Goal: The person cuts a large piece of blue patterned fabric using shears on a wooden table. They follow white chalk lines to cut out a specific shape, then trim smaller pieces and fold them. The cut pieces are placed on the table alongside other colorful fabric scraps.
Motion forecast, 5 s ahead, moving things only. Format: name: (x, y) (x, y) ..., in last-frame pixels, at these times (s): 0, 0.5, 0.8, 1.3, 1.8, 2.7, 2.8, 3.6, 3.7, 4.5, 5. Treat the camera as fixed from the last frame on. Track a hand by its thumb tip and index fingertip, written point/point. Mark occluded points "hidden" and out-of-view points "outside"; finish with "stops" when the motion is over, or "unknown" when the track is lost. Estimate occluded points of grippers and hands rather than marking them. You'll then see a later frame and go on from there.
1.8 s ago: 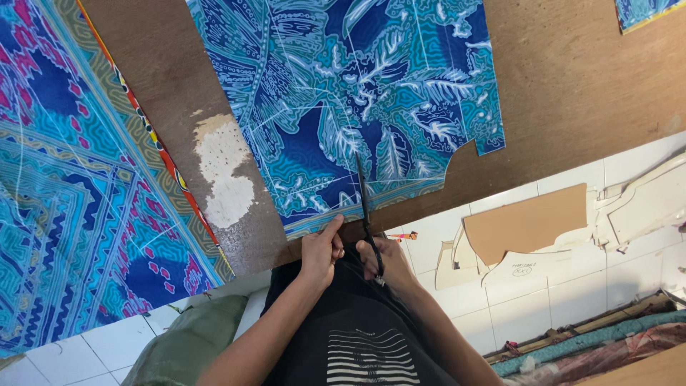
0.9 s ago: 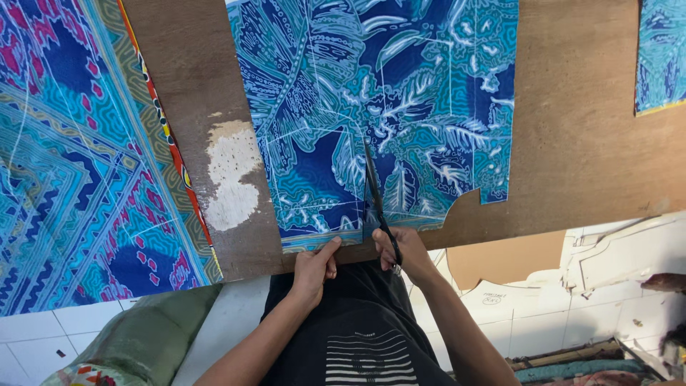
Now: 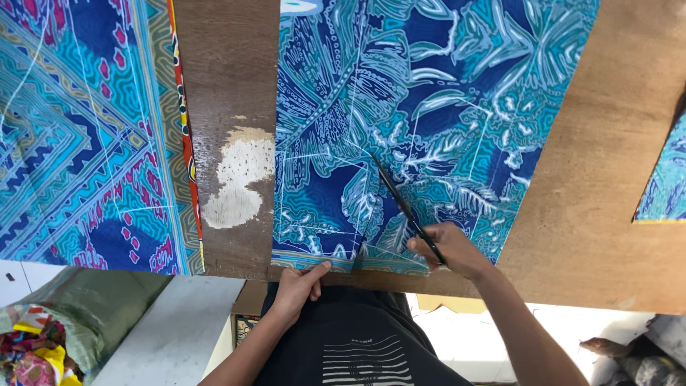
black-handled fabric shears: (408, 213) (418, 189) (408, 177) (387, 163) (359, 154) (420, 198) (435, 227) (454, 278) (466, 278) (578, 241) (585, 247)
large blue leaf-print fabric panel: (413, 107) (417, 87) (414, 81) (411, 75) (408, 62) (455, 59) (455, 59) (420, 50) (429, 47) (544, 64) (561, 78)
curved blue fabric offcut: hidden hidden hidden hidden hidden (300, 203) (297, 204) (502, 243) stops
left hand: (327, 264)/(320, 283) (329, 264)/(328, 275) (327, 266)/(326, 275) (325, 268)/(326, 273) (325, 270)/(327, 273) (276, 261)/(277, 274) (264, 264)/(267, 282) (420, 225)/(430, 195) (428, 229)/(438, 199) (532, 249)/(530, 241) (535, 237)/(541, 242)
right hand: (409, 242)/(427, 258) (428, 221)/(448, 229) (419, 204)/(442, 212) (395, 188)/(425, 191) (366, 176)/(395, 182) (426, 242)/(454, 248) (433, 266)/(458, 278) (443, 311)/(450, 322) (465, 311)/(474, 321) (599, 256)/(606, 256) (603, 262)/(609, 263)

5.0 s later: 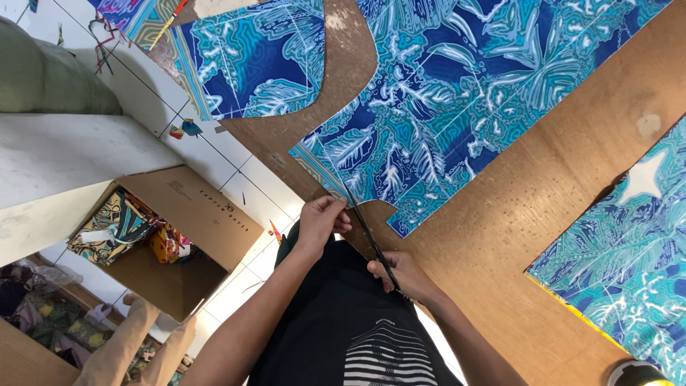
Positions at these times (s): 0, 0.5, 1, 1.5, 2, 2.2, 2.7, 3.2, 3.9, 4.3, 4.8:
black-handled fabric shears: (373, 244) (370, 231) (356, 203) (340, 186) (385, 172) (384, 166) (357, 162) (264, 94) outside outside outside
large blue leaf-print fabric panel: (477, 64) (483, 54) (481, 47) (473, 46) outside outside outside outside outside outside outside
small striped fabric trimming: hidden hidden (316, 164) (309, 163) (134, 114) (122, 56) hidden hidden hidden hidden hidden
left hand: (343, 197)/(345, 209) (343, 197)/(345, 208) (341, 195)/(344, 207) (338, 198)/(343, 207) (150, 126)/(143, 125) (264, 109)/(270, 81) (330, 101)/(353, 69) outside outside outside outside
right hand: (370, 262)/(379, 276) (365, 249)/(375, 265) (353, 225)/(366, 242) (334, 204)/(351, 222) (370, 204)/(375, 223) (361, 183)/(364, 205) (325, 175)/(323, 197) (231, 106)/(235, 136) outside/(194, 12) outside/(205, 10) outside

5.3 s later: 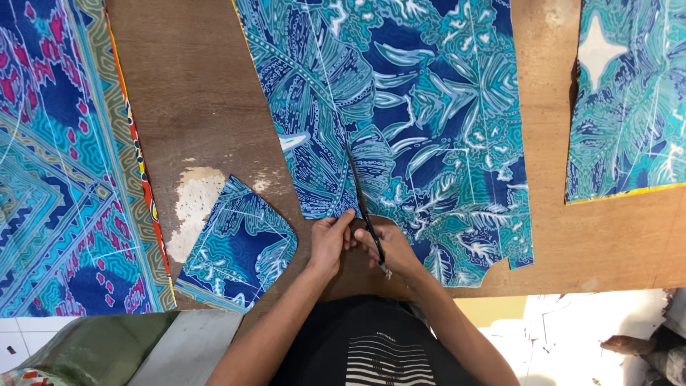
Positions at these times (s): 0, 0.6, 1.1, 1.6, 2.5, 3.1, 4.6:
black-handled fabric shears: (361, 204) (345, 158) (333, 129) (315, 104) (302, 63) (304, 42) (467, 222)
large blue leaf-print fabric panel: (399, 102) (394, 89) (386, 88) (384, 96) (386, 100) (391, 116) (424, 107)
long blue and pink fabric offcut: hidden hidden hidden (278, 101) (284, 107) (293, 121) (328, 112)
left hand: (352, 210)/(349, 231) (345, 205)/(347, 222) (341, 204)/(343, 219) (334, 207)/(333, 222) (332, 210)/(330, 225) (335, 223)/(331, 240) (351, 188)/(340, 156)
right hand: (358, 230)/(364, 247) (343, 181)/(349, 205) (327, 149)/(338, 174) (310, 123)/(323, 152) (290, 68)/(305, 104) (291, 46)/(306, 83) (456, 245)/(457, 258)

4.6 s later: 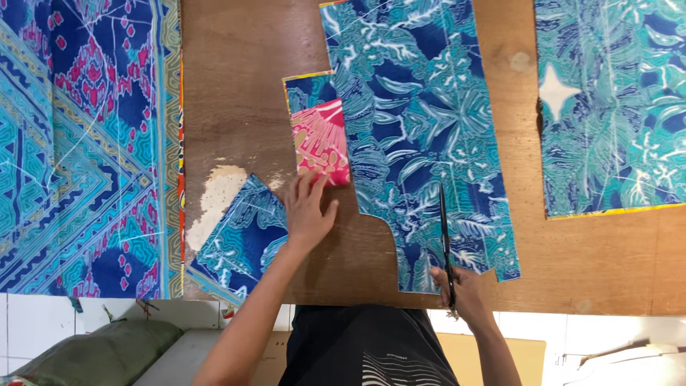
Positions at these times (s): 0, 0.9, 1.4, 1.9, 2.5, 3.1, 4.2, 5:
black-handled fabric shears: (447, 249) (444, 220) hidden hidden (480, 257) (561, 200) (589, 168) (595, 145)
large blue leaf-print fabric panel: (423, 129) (423, 129) (423, 129) (423, 129) (399, 139) (423, 164) (408, 179) (414, 174)
long blue and pink fabric offcut: (318, 134) (345, 257) (79, 374) hidden hidden hidden hidden hidden
left hand: (335, 203)/(325, 173) (352, 273)/(357, 252) (117, 380)/(109, 355) (287, 334)/(288, 321) (421, 304)/(429, 286) (396, 325)/(403, 308) (511, 131)/(508, 102) (511, 125)/(504, 96)
right hand: (433, 270)/(437, 286) (438, 248)/(446, 259) unknown

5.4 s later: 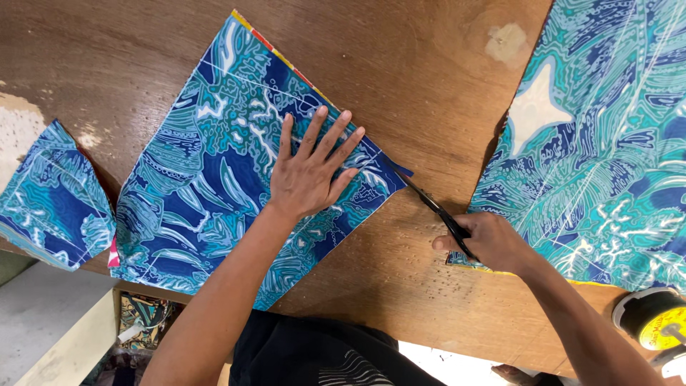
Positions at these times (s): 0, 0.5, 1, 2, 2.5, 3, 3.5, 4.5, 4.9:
black-handled fabric shears: (439, 212) (435, 206) (420, 194) (385, 157) (354, 136) (339, 126) (316, 123) (463, 155) (472, 141)
large blue leaf-print fabric panel: (249, 177) (265, 185) (272, 190) (271, 200) (270, 206) (280, 206) (282, 206) (257, 204) (257, 204)
narrow yellow-edged blue fabric strip: hidden hidden hidden (308, 81) (308, 81) (308, 81) (308, 81) (428, 152) (301, 307)
left hand: (357, 170)/(363, 131) (268, 125)/(243, 84) (280, 128)/(250, 84) (286, 135)/(255, 87) (286, 135)/(251, 86) (289, 136)/(246, 85) (289, 136)/(239, 85) (415, 189)/(424, 171) (287, 307)/(292, 301)
right hand: (434, 247)/(466, 254) (432, 241)/(458, 249) (425, 236)/(449, 244) (399, 199)/(421, 205) (378, 181)/(402, 186) (364, 171)/(390, 176) (338, 164)/(365, 172) (449, 197)/(470, 205) (454, 171)/(495, 174)

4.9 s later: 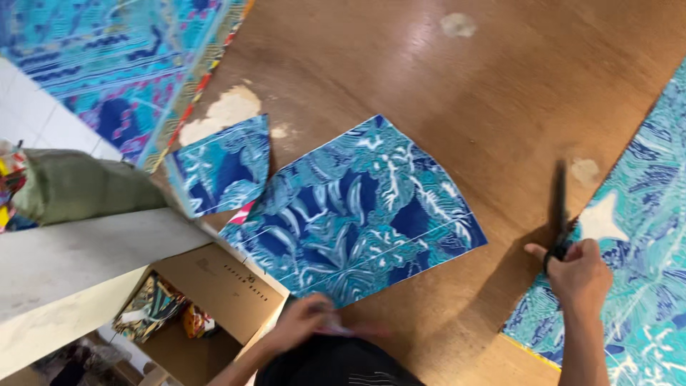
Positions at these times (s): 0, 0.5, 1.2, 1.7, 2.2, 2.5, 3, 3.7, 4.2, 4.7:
black-handled fabric shears: (561, 223) (452, 193) stops
large blue leaf-print fabric panel: (348, 220) (348, 220) (375, 147) (350, 125) (336, 122) (317, 142) (330, 148) (338, 134) (336, 131) (340, 137)
left hand: (321, 318)/(328, 314) (241, 337)/(237, 319) (219, 333)/(223, 324) (227, 236)/(238, 226) (218, 212)/(226, 209) (236, 174)/(238, 176) (269, 136)/(274, 133) (244, 213)/(263, 204) (240, 207)/(260, 190) (280, 178)/(299, 159)
right hand: (528, 249)/(568, 265) (414, 241)/(434, 226) (408, 138)/(424, 110) (285, 290)/(294, 279) (282, 273)/(287, 267) (303, 251)/(308, 247) (349, 213)/(356, 210) (330, 206)/(345, 192) (361, 198)/(370, 187) (277, 214)/(307, 199)

